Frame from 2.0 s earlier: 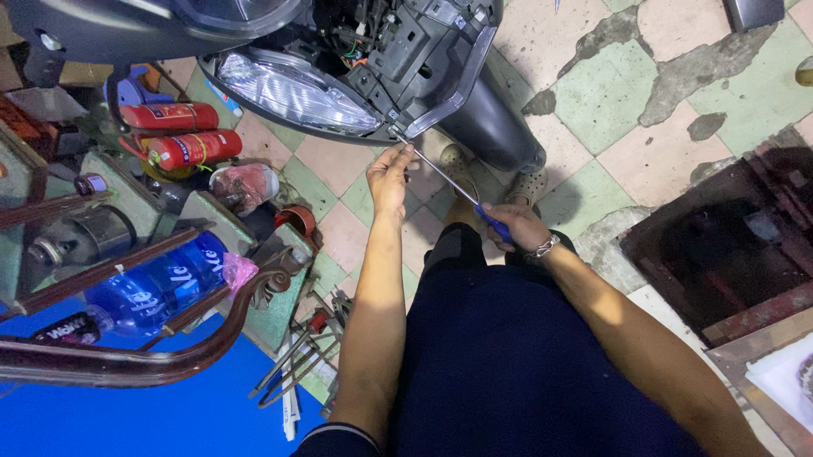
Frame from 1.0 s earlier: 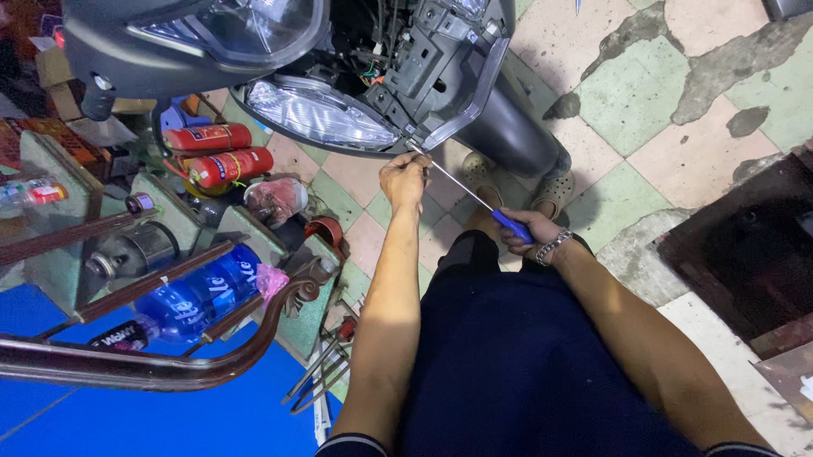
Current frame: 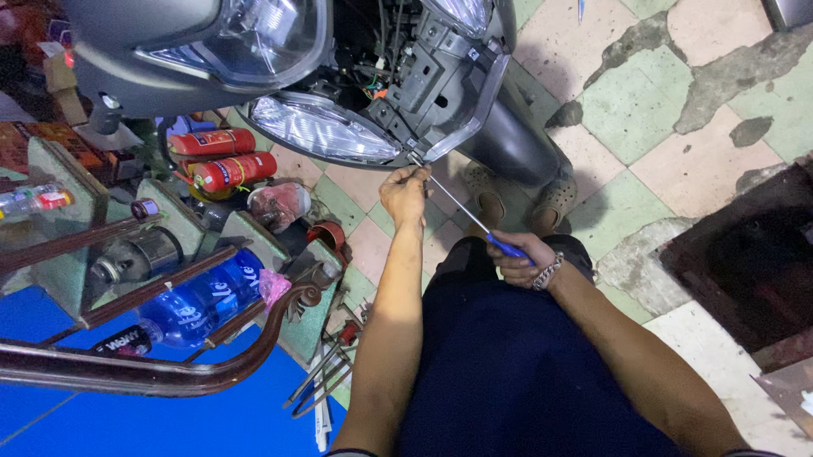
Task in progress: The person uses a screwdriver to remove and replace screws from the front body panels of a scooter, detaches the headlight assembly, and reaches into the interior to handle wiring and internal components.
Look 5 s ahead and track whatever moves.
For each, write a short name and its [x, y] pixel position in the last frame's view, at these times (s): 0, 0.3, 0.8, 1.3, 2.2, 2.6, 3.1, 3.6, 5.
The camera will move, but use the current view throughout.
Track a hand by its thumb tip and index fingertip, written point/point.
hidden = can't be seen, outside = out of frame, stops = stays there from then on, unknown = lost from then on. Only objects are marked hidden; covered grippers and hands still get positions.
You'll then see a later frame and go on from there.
long screwdriver with blue handle: [475, 218] [471, 206] [475, 209] [477, 214] [475, 220] [473, 214] [468, 212] [472, 213] [565, 165]
left hand: [423, 168]/[422, 167] [438, 176]/[437, 181] [443, 173]/[447, 178] [437, 176]/[441, 181] [432, 174]/[436, 175] [441, 173]/[441, 178] [440, 176]/[443, 182] [441, 176]/[443, 176] [454, 153]/[459, 152]
right hand: [499, 229]/[503, 252] [487, 234]/[505, 243] [509, 240]/[507, 233] [507, 253]/[511, 234] [509, 235]/[505, 257] [494, 243]/[504, 237] [478, 226]/[482, 212] [470, 221]/[479, 213] [556, 159]/[560, 183]

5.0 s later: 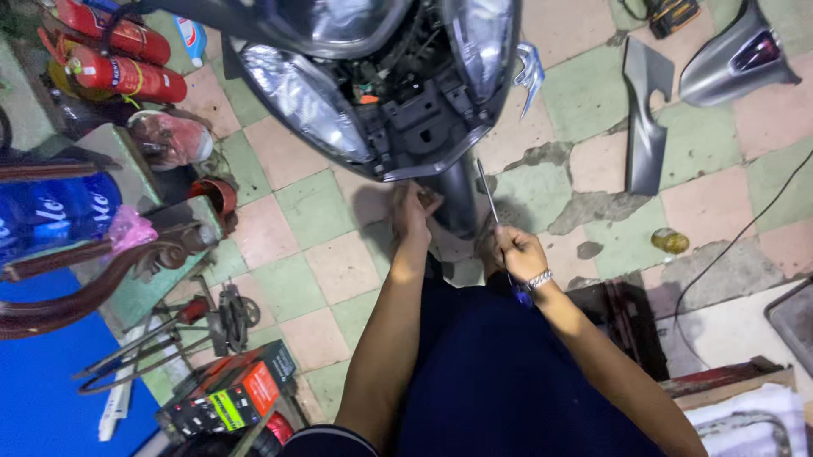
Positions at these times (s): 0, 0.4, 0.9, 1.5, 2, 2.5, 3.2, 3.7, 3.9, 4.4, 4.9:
long screwdriver with blue handle: [500, 231] [514, 195] [511, 192] [519, 198] [518, 192] [526, 191] [519, 195] stops
left hand: [415, 182]/[419, 183] [496, 140]/[499, 148] [497, 138]/[500, 146] [498, 134]/[489, 143] [508, 147]/[501, 158] [510, 150]/[502, 157] [505, 148]/[498, 153] [501, 146]/[498, 151] [498, 143]/[495, 148] [513, 154]/[500, 163] [510, 153]/[504, 161]
right hand: [496, 224]/[491, 243] [507, 180]/[499, 200] [508, 180]/[500, 200] [535, 228]/[531, 245] [529, 232]/[526, 231] [546, 222]/[539, 219] [535, 241]/[528, 238] [531, 245]/[533, 230] [552, 226]/[529, 235] [537, 229]/[550, 225] [518, 203]/[525, 201]

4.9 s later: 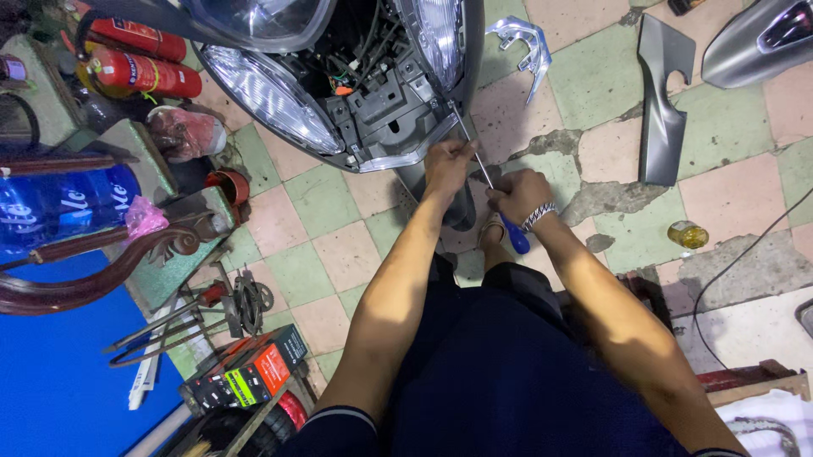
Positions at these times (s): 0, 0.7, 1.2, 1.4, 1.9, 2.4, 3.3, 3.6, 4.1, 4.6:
long screwdriver with blue handle: [490, 183] [492, 184] [497, 176] [508, 178] [527, 136] [494, 50] outside outside [509, 83] [493, 86]
left hand: [478, 141]/[475, 150] [483, 140]/[482, 144] [457, 106]/[450, 110] [454, 104]/[448, 109] [443, 127]/[446, 128] [412, 22]/[405, 38] [416, 34]/[413, 39] [406, 32]/[402, 39] [460, 125]/[442, 109] [476, 113]/[454, 107]
right hand: [489, 193]/[499, 191] [485, 191]/[502, 181] [485, 183]/[501, 181] [498, 185]/[515, 183] [513, 125]/[512, 140] [470, 38]/[472, 12] [409, 3]/outside outside [465, 92]/[486, 70] [470, 92]/[485, 67]

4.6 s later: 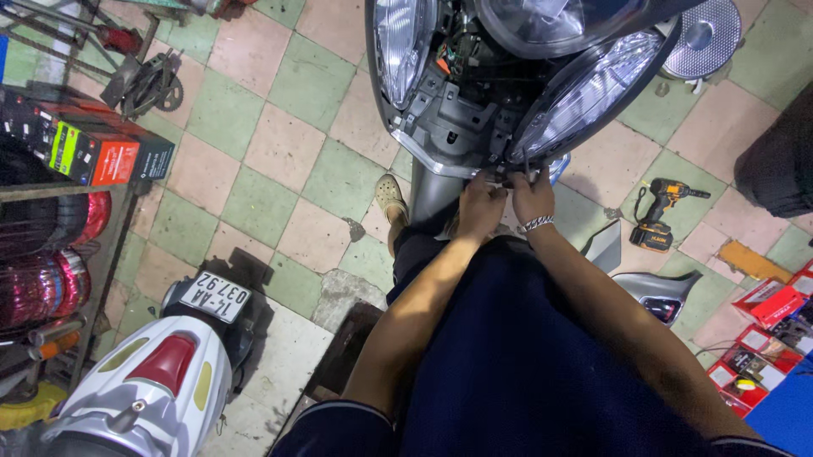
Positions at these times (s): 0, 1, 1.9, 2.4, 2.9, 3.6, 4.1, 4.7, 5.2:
long screwdriver with blue handle: [528, 184] [506, 209] [493, 226] [468, 212] [435, 239] [414, 243] [409, 241] [411, 241] [407, 228]
left hand: [503, 190]/[495, 168] [419, 158]/[446, 166] [412, 169]/[428, 164] [409, 190]/[413, 198] [379, 202]/[381, 212] [360, 203]/[365, 212] [354, 202]/[359, 210] [357, 203]/[361, 213] [364, 200]/[370, 210]
right hand: [514, 172]/[536, 166] [487, 197]/[495, 210] [478, 218]/[488, 228] [459, 192]/[455, 207] [425, 221]/[406, 234] [399, 234]/[387, 247] [393, 232]/[383, 245] [396, 230]/[384, 243] [420, 207]/[401, 216]

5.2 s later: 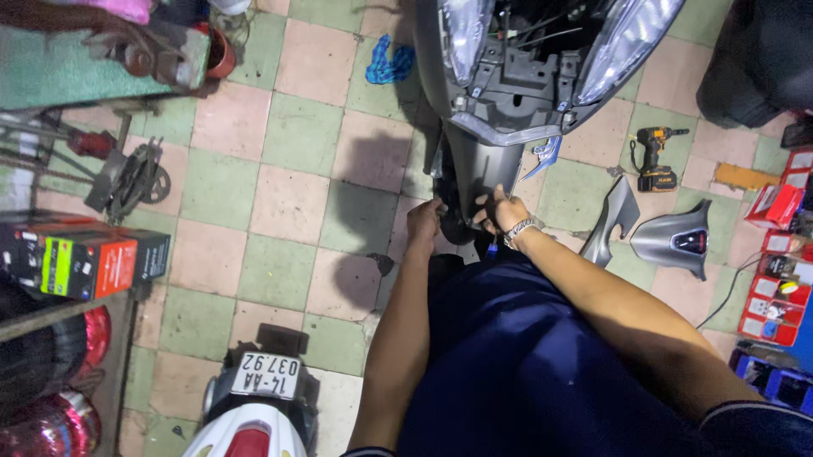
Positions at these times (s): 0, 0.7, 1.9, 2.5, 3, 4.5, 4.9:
long screwdriver with blue handle: [490, 211] [595, 74] [564, 80] [564, 80] [530, 120] [509, 22] hidden
left hand: [438, 199]/[444, 208] [516, 16]/[522, 0] [512, 50]/[518, 48] [527, 39]/[524, 45] outside [436, 28]/[420, 11] [438, 11]/outside
right hand: [499, 185]/[478, 203] [563, 71]/[564, 42] [530, 79]/[527, 62] [534, 77]/[533, 67] [507, 110]/[511, 110] [465, 19]/[500, 37] [458, 16]/[482, 22]

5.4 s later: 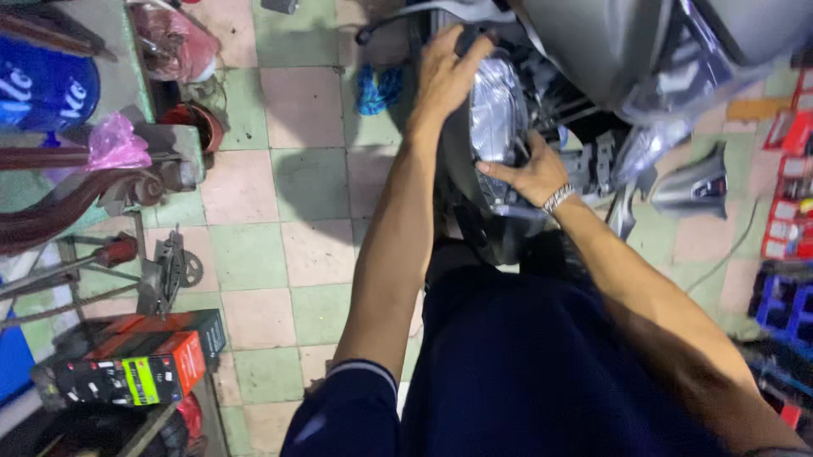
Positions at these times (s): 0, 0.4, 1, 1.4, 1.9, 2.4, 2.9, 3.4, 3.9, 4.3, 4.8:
long screwdriver with blue handle: hidden hidden hidden [567, 257] [455, 300] [352, 250] [342, 136] [361, 96] [404, 30] [432, 10] outside
left hand: [493, 36]/[479, 36] [490, 33]/[488, 14] [484, 43]/[471, 25] [433, 82]/[434, 88] [361, 241]/[367, 245] [291, 181]/[301, 172] [293, 69]/[297, 67] outside/[417, 0] [441, 18]/[439, 14] [420, 17]/[412, 18] [447, 2]/outside
right hand: [482, 169]/[530, 136] [481, 164]/[530, 128] [512, 156]/[546, 134] [610, 227]/[562, 227] [447, 291]/[423, 299] [325, 270]/[328, 276] [322, 136]/[320, 143] [343, 91]/[343, 93] [378, 18]/[382, 26] [378, 5]/[400, 29] [333, 50]/[343, 56]

